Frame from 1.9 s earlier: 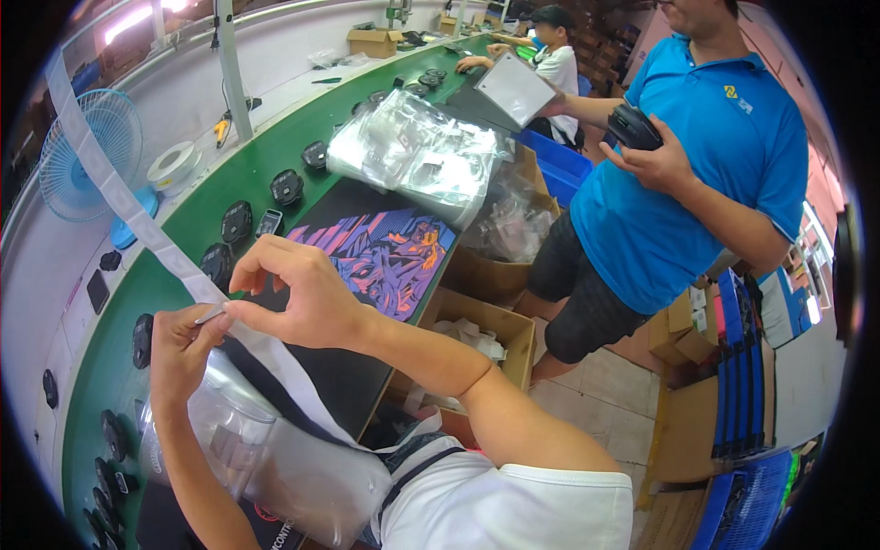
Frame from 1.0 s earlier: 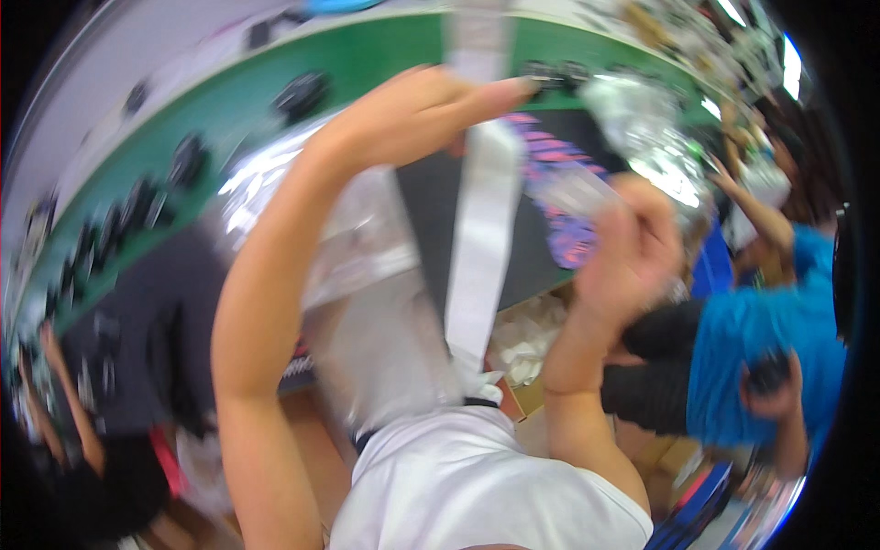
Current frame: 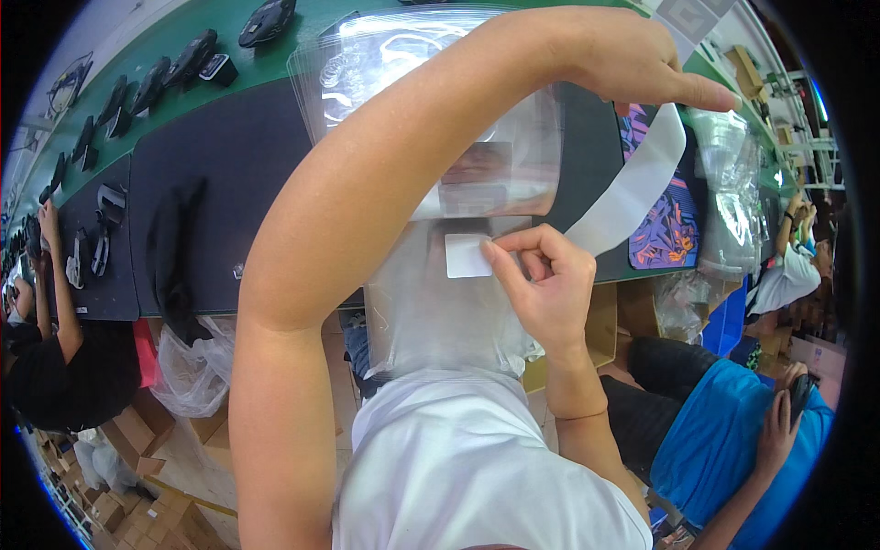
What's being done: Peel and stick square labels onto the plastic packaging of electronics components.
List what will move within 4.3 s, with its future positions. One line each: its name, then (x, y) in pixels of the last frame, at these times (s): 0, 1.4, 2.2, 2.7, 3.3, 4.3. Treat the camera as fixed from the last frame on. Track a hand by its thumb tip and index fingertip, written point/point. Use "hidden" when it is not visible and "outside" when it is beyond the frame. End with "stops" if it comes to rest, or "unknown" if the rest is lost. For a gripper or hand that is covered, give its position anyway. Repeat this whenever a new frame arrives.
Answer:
long white label backing strip: (667, 126) (650, 63) (688, 92) (630, 57) (655, 116) (628, 41)
clear plastic packaging: (443, 300) (439, 186) (402, 128) (486, 136) (460, 145) hidden
left hand: (738, 100)/(642, 102) (670, 24)/(663, 56) (679, 120)/(704, 81) (637, 70)/(659, 52) (655, 126)/(656, 101) (623, 56)/(632, 30)
right hand: (492, 249)/(506, 246) (438, 253)/(529, 126) (449, 190)/(469, 153) (546, 242)/(574, 179) (695, 179)/(715, 156) (636, 295)/(650, 293)

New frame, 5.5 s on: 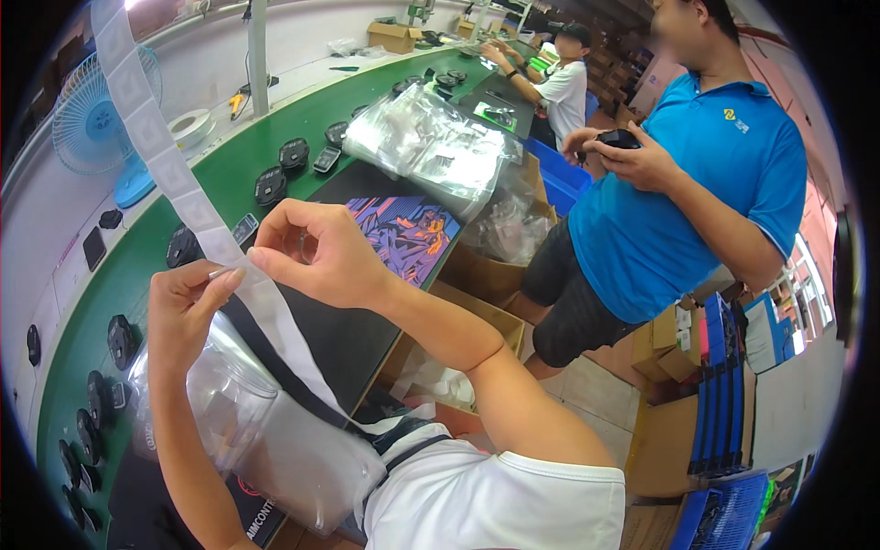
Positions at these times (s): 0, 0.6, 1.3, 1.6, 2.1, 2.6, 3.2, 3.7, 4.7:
long white label backing strip: (241, 275) (247, 266) (271, 224) (268, 226) (261, 236) (260, 239) (281, 233) (248, 230) (237, 210)
square translucent label: hidden (248, 257) (308, 435) (308, 423) (308, 424) (307, 421) (306, 428) (284, 428) hidden
clear plastic packaging: (311, 465) (311, 465) (311, 465) (311, 465) (311, 465) (311, 465) (311, 465) (297, 440) (219, 390)
left hand: (236, 271)/(234, 283) (219, 253)/(234, 262) (254, 193)/(261, 217) (249, 194)/(257, 208) (235, 189)/(244, 235) (236, 193)/(243, 235) (249, 202)/(255, 207) (225, 222)/(234, 209) (230, 220)/(221, 194)
right hand: (256, 261)/(264, 248) (272, 247)/(284, 238) (311, 416)/(318, 409) (306, 403)/(315, 397) (305, 406)/(314, 399) (303, 403)/(311, 396) (386, 460)/(305, 416) (317, 433)/(269, 416) (249, 403)/(257, 381)

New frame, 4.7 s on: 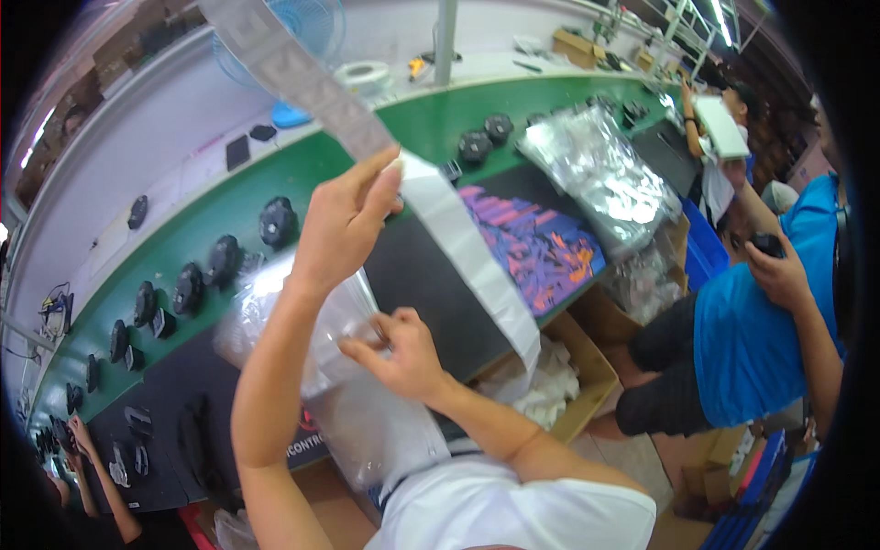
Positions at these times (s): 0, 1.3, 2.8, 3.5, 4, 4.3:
long white label backing strip: (417, 176) (429, 225) (414, 227) (435, 201) (428, 204) (425, 205)
square translucent label: hidden (437, 203) (388, 400) (382, 398) stops
left hand: (408, 184)/(402, 153) (425, 212)/(423, 204) (406, 157)/(394, 224) (418, 182)/(429, 189) (405, 176)/(427, 185) (400, 173)/(424, 185)
right hand: (347, 353)/(364, 337) (508, 231)/(508, 215) (391, 389)/(402, 383) (400, 400)/(393, 377) (433, 468)/(382, 404) (422, 436)/(397, 425)

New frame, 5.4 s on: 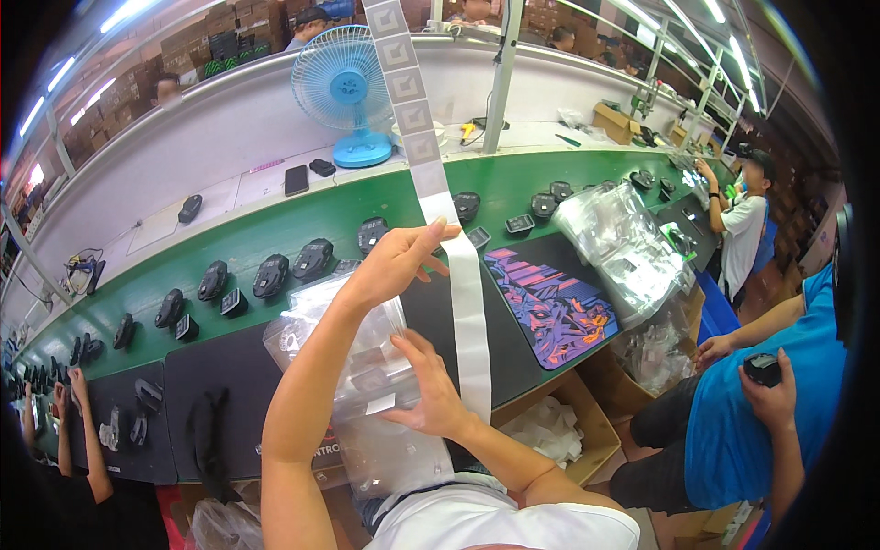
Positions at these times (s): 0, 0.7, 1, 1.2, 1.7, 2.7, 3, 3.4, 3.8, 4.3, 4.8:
long white label backing strip: (457, 242) (482, 268) (427, 219) (428, 241) (442, 237) (460, 291) (468, 254) (452, 257) (460, 256) (458, 263) (477, 246)
square translucent label: hidden hidden hidden hidden hidden (458, 267) (494, 264) (408, 420) (404, 422) (406, 416) (399, 412)
clear plastic packaging: (374, 382) (366, 328) (361, 345) (364, 350) (361, 347) hidden hidden hidden hidden hidden hidden
left hand: (438, 217)/(460, 229) (499, 418)/(518, 325) (428, 220)/(428, 208) (418, 212)/(429, 224) (440, 261)/(441, 206) (461, 277)/(437, 284) (458, 245)/(453, 244) (439, 209)/(441, 248) (453, 222)/(446, 244) (453, 238)/(448, 253) (475, 215)/(451, 236)
right hand: (380, 410)/(398, 333) (381, 360)/(385, 319) (378, 367)/(390, 337) (393, 370)/(405, 332) (472, 309)/(473, 287) (470, 260)/(479, 260) (504, 275)/(512, 275) (415, 416)/(426, 413) (411, 418)/(421, 413) (416, 408)/(424, 406) (419, 478)/(402, 408)

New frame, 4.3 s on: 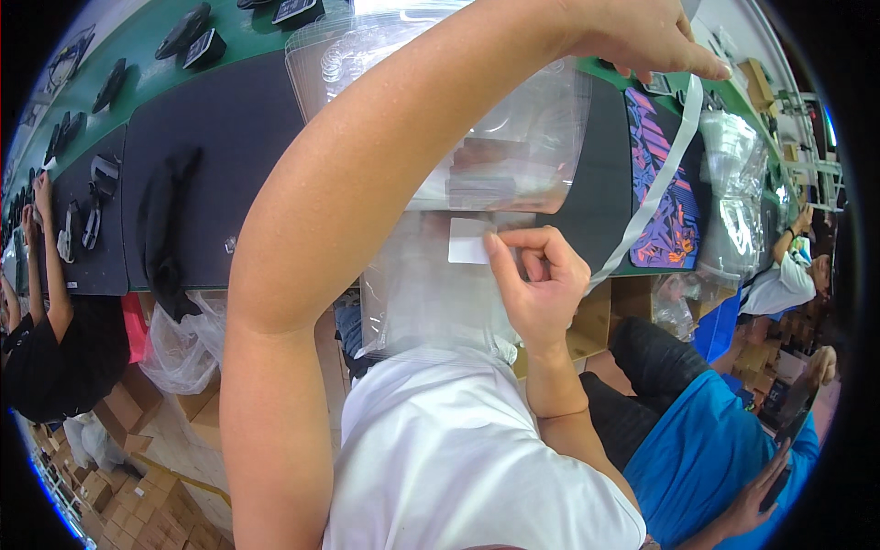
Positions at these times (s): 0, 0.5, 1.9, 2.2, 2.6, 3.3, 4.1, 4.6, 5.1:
long white label backing strip: (693, 99) (694, 92) (643, 19) (815, 193) outside (652, 34) (665, 136) (682, 105) (683, 114)
square translucent label: hidden hidden hidden hidden hidden hidden (713, 125) (472, 310) (476, 248)
clear plastic packaging: (440, 282) (440, 282) (473, 112) (416, 101) (461, 110) (550, 118) hidden hidden hidden
left hand: (727, 76)/(671, 71) (719, 65)/(661, 52) (653, 4)/outside (737, 384)/(785, 178) (698, 43)/outside (658, 60)/(668, 22) (691, 116)/(642, 93) (739, 75)/(656, 77) (729, 79)/(643, 79)
right hand: (493, 237)/(507, 240) (456, 336)/(478, 232) (444, 184)/(503, 104) (450, 157)/(468, 127) (464, 159)/(484, 160) (658, 262)/(693, 209) (731, 143)/(738, 147) (503, 294)/(521, 295) (503, 233)/(513, 234)

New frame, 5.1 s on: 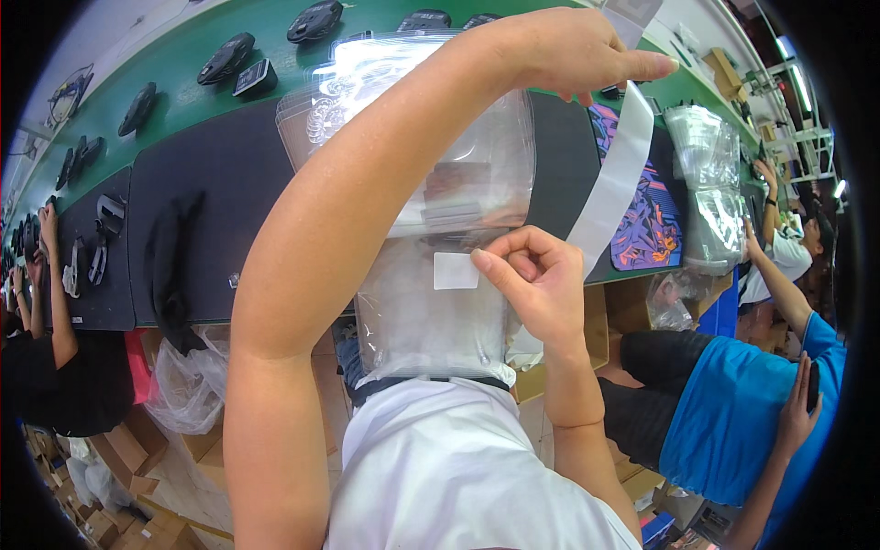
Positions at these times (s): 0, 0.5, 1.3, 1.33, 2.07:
long white label backing strip: (634, 113) (633, 110) (638, 129) (636, 126) (605, 74)
square translucent label: (457, 271) (458, 270) (459, 268) (459, 268) (438, 255)
clear plastic packaging: (433, 308) (433, 308) (433, 308) (433, 308) (437, 282)
left hand: (670, 66)/(594, 89) (672, 66)/(598, 79) (675, 111)/(622, 95) (673, 109)/(619, 93) (633, 46)/(599, 50)
right hand: (479, 253)/(490, 254) (480, 250)/(488, 250) (467, 379)/(469, 272) (471, 379)/(467, 275) (448, 278)/(513, 182)

